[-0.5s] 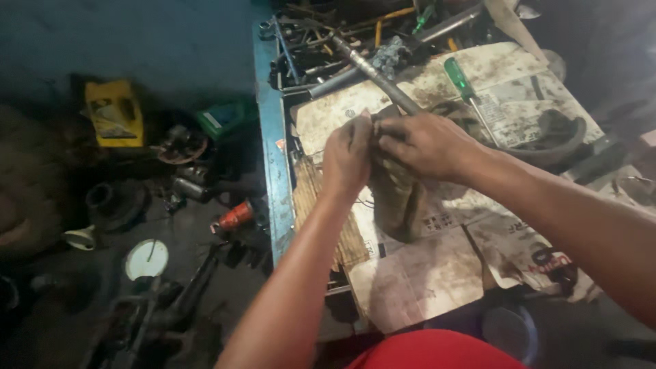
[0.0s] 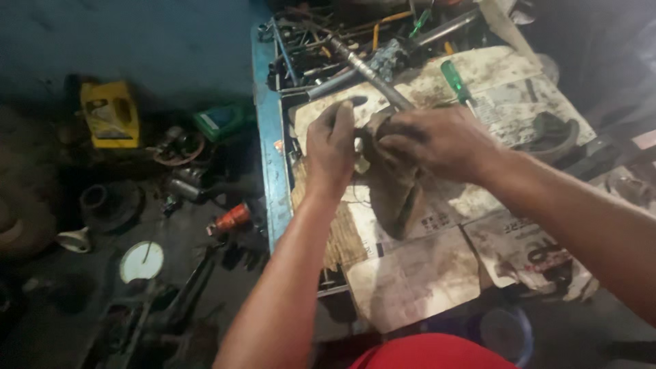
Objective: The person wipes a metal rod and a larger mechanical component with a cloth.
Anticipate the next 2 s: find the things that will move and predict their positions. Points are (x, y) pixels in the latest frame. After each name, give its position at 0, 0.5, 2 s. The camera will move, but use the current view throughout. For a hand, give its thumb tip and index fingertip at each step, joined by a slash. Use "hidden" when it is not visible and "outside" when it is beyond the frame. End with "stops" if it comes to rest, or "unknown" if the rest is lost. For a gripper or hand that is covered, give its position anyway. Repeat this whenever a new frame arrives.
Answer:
left hand: (347, 109)/(365, 106) (361, 125)/(366, 135) (346, 114)/(361, 116)
right hand: (392, 144)/(391, 141) (395, 170)/(390, 159) (395, 165)/(390, 137)

